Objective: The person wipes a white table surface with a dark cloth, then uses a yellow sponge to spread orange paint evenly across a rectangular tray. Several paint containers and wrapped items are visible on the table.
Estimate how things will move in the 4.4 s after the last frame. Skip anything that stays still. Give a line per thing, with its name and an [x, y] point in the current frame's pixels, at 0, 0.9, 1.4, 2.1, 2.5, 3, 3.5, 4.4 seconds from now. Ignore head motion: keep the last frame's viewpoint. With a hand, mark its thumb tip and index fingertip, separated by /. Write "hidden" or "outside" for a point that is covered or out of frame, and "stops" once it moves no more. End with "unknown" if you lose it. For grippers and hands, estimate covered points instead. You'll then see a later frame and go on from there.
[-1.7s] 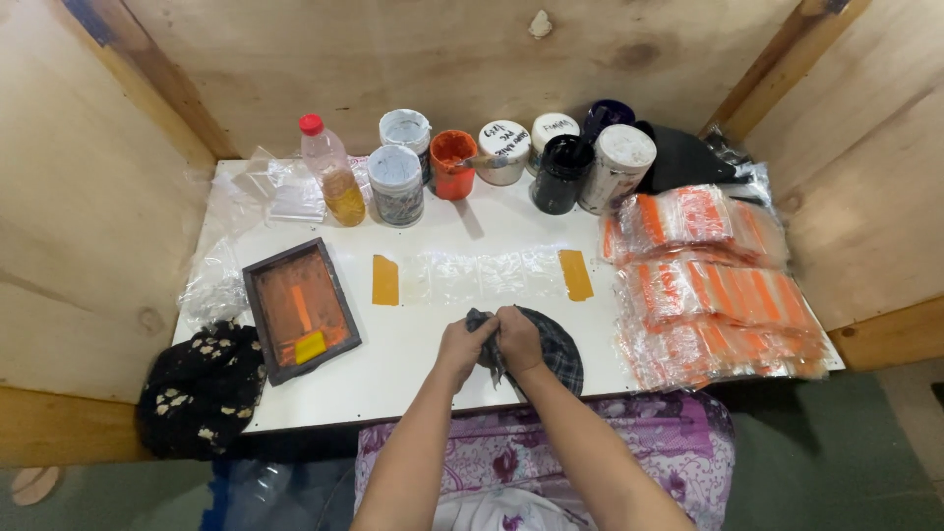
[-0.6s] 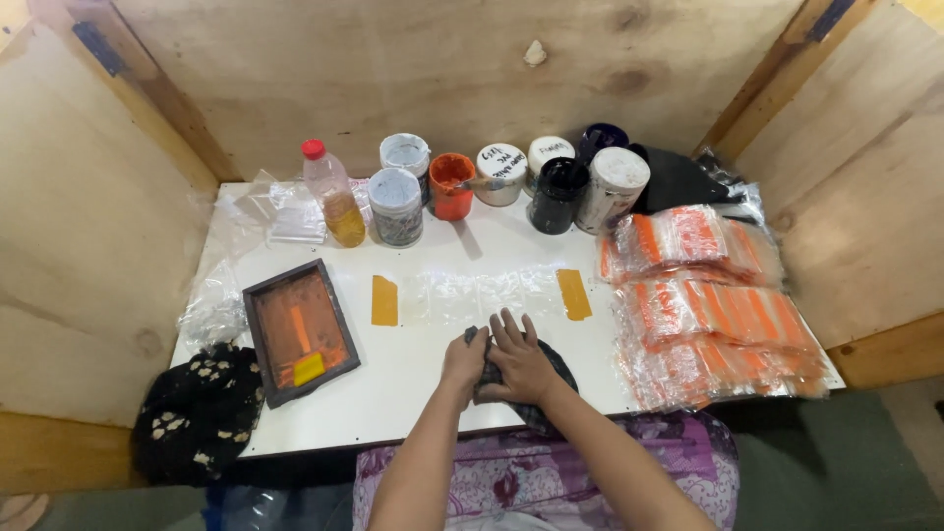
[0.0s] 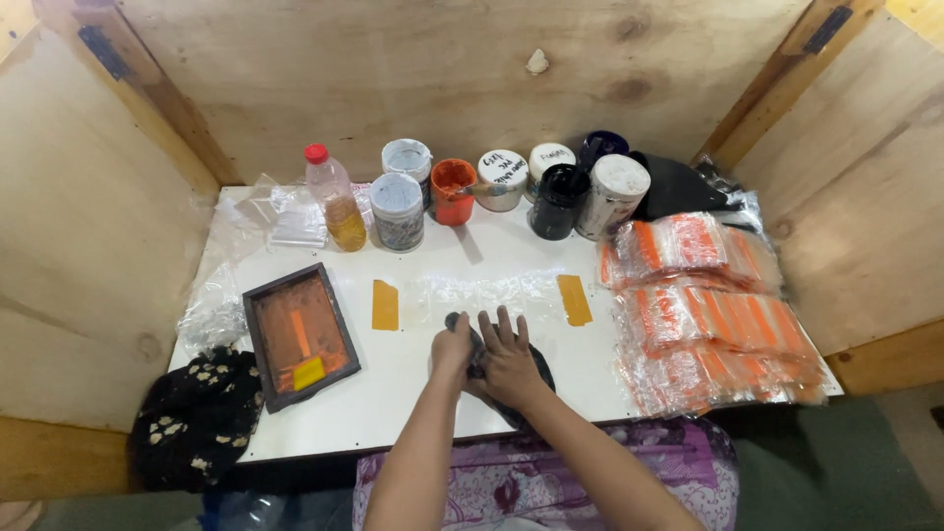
dark plaid cloth: [509, 376] [479, 391] [486, 405] [480, 383] [481, 389] [484, 393] [473, 398] [405, 403]
left hand: [468, 314]/[463, 338] [429, 308]/[470, 321] [447, 309]/[476, 334] [446, 296]/[454, 311] [424, 306]/[450, 325] [433, 312]/[448, 333] [447, 314]/[443, 325] [287, 385]/[275, 389]
right hand: [461, 381]/[467, 333] [470, 346]/[461, 322] [471, 339]/[463, 323] [482, 352]/[472, 351] [480, 362]/[482, 369] [486, 362]/[482, 367] [478, 378]/[463, 371] [394, 402]/[382, 362]

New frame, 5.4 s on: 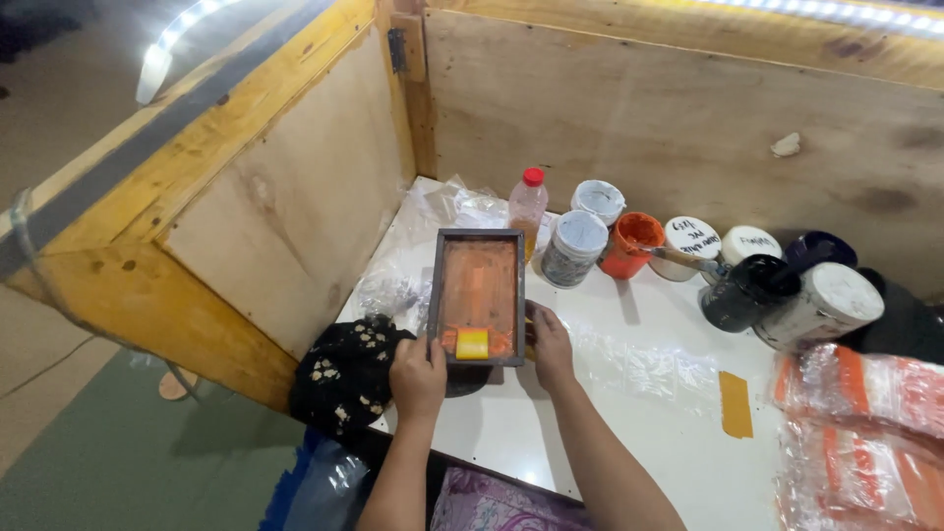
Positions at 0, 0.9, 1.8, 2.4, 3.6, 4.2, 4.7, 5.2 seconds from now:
dark rectangular tray with orange paint: [479, 296] [699, 388] [707, 399] stops
yellow sponge squeegee: [472, 344] [691, 427] [701, 441] [702, 441] [702, 441] [692, 439] [700, 415] [730, 421]
left hand: [435, 344]/[431, 341] [650, 436]/[639, 409] [662, 451]/[648, 417] [663, 449]/[651, 415] [675, 457]/[656, 417] [666, 457]/[666, 448] [659, 455]/[665, 446] [657, 453]/[662, 446]
right hand: [535, 310]/[524, 301] [736, 434]/[740, 427] [733, 445]/[738, 444] [735, 447]/[740, 441] [736, 445]/[745, 442] [691, 460]/[690, 444] [706, 419]/[696, 409] [738, 432]/[735, 415]

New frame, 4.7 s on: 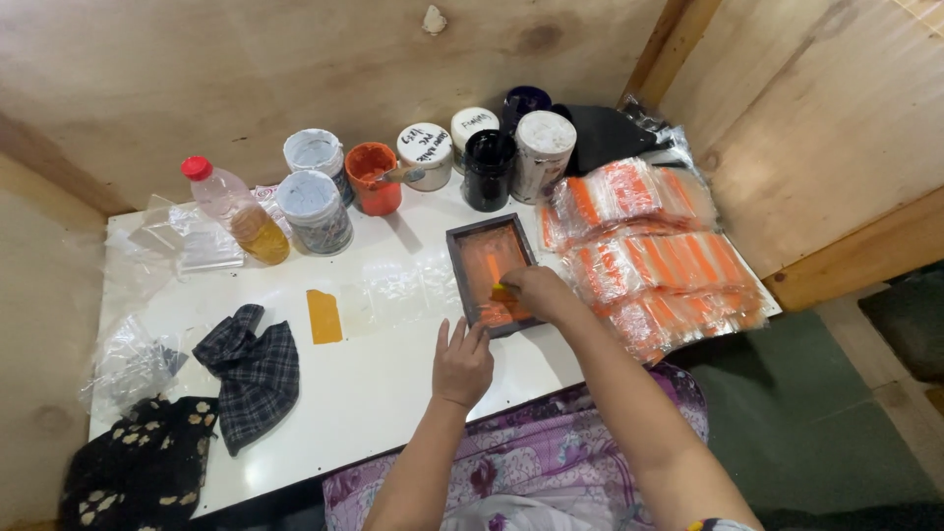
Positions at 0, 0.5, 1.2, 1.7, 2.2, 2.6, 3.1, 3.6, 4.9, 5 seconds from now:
yellow sponge squeegee: [503, 291] [520, 283] [495, 307] [494, 314] [525, 287] [526, 258] [517, 257] [489, 257] [489, 260] [491, 267]
left hand: [484, 345]/[487, 334] [483, 344]/[486, 335] [485, 346]/[487, 332] [484, 345]/[487, 332] [486, 344]/[485, 325] [468, 305]/[460, 291] [480, 304]/[470, 290] [472, 307]/[470, 291] stops
right hand: [510, 290]/[502, 286] [531, 287]/[526, 274] [508, 306]/[505, 313] [505, 314]/[495, 314] [531, 293]/[526, 283] [531, 259]/[531, 252] [526, 261]/[525, 252] [492, 270]/[493, 267] [498, 270]/[495, 271] [499, 299]/[498, 280]

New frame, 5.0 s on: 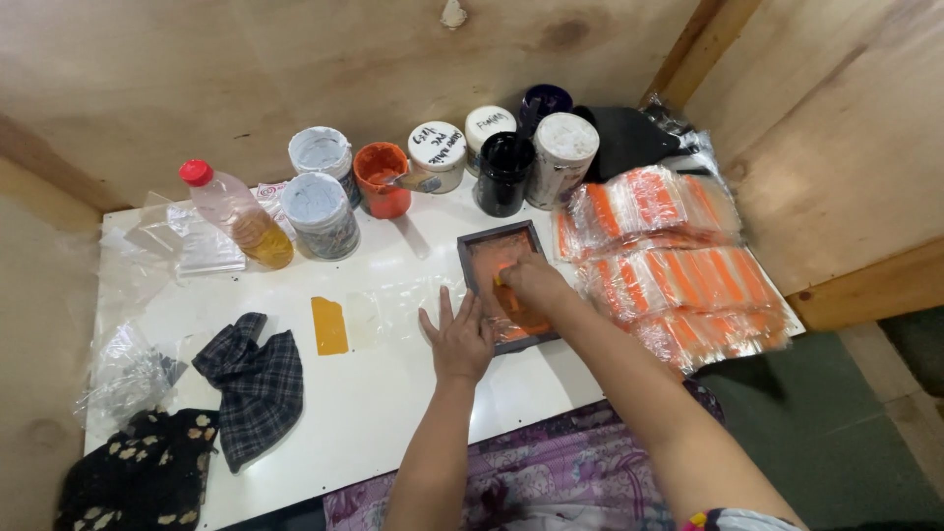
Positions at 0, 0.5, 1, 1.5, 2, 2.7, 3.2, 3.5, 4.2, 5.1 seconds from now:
yellow sponge squeegee: [501, 277] [513, 320] [532, 305] [530, 325] [538, 318] [524, 274] [502, 257] [495, 268] [511, 320] [533, 314]
left hand: [483, 321]/[480, 300] [492, 323]/[484, 302] [519, 342]/[489, 305] [513, 348]/[489, 307] stops
right hand: [509, 310]/[508, 290] [528, 322]/[525, 321] [533, 325]/[527, 307] [543, 329]/[541, 333] [552, 321]/[539, 316] [531, 277]/[528, 266] [510, 251]/[505, 256] [510, 266]/[495, 266] [526, 322]/[518, 321] [548, 317]/[545, 313]

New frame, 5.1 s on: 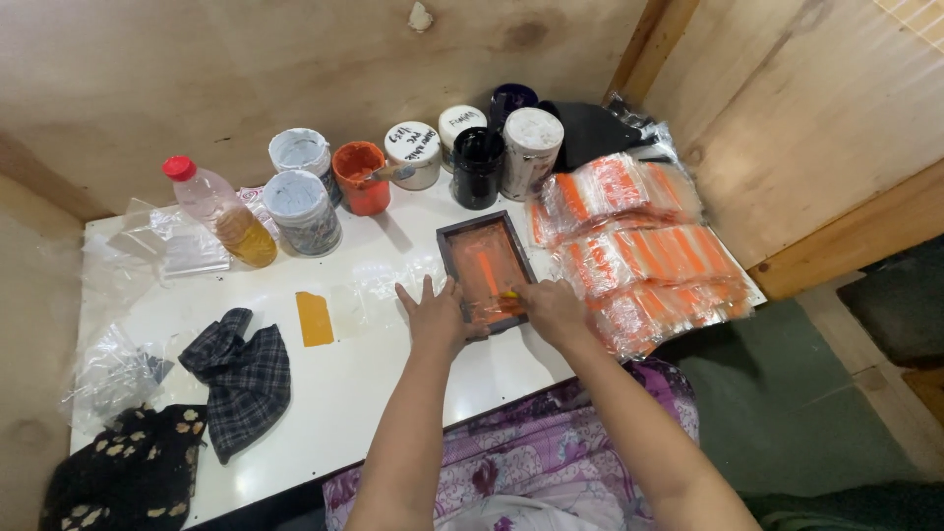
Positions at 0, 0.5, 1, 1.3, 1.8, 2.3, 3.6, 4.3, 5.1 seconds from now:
yellow sponge squeegee: [509, 296] [510, 283] [469, 238] [472, 247] [484, 269] [503, 305] [497, 267] [510, 296] [505, 288]
right hand: [523, 299]/[520, 295] [517, 291]/[517, 283] [475, 237]/[475, 236] [476, 249]/[469, 247] [487, 286]/[482, 277] [513, 308]/[508, 307] [502, 270]/[497, 265] [519, 306]/[504, 294] [517, 291]/[512, 291]

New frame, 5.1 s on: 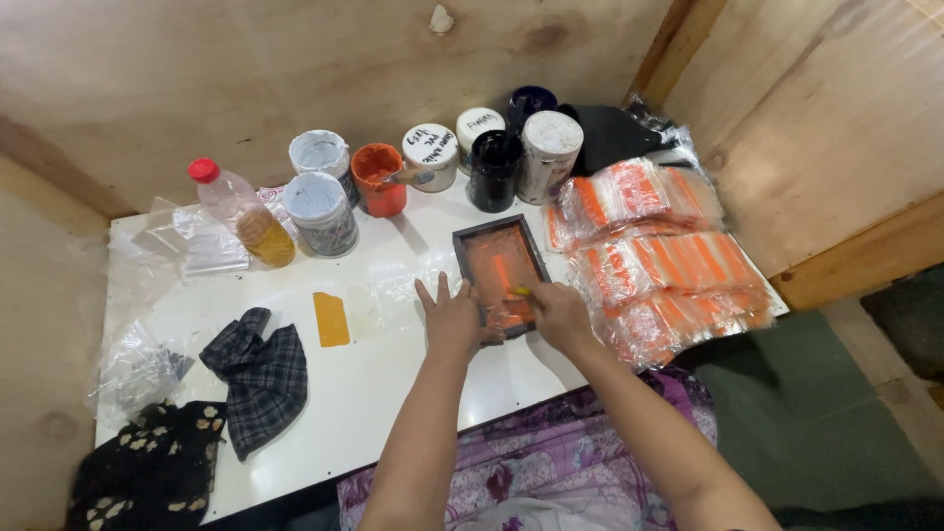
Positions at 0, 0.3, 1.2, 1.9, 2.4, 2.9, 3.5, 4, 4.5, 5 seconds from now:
yellow sponge squeegee: [521, 294] [510, 240] [479, 258] [512, 253] [499, 239] [505, 304] [495, 237] [507, 295] [515, 318] [522, 318]
left hand: [502, 331]/[475, 291] [503, 332]/[474, 292] [502, 331]/[474, 288] [502, 334]/[474, 288] [499, 330]/[473, 287] [498, 334]/[477, 289] [502, 334]/[473, 289] [504, 337]/[476, 291] [482, 326]/[449, 295] [478, 338]/[449, 304]
right hand: [533, 298]/[527, 297] [509, 243]/[513, 234] [474, 260]/[472, 257] [515, 263]/[514, 255] [501, 240]/[501, 238] [514, 307]/[510, 302] [491, 246]/[496, 241] [508, 309]/[509, 295] [523, 320]/[514, 312] [542, 327]/[546, 303]

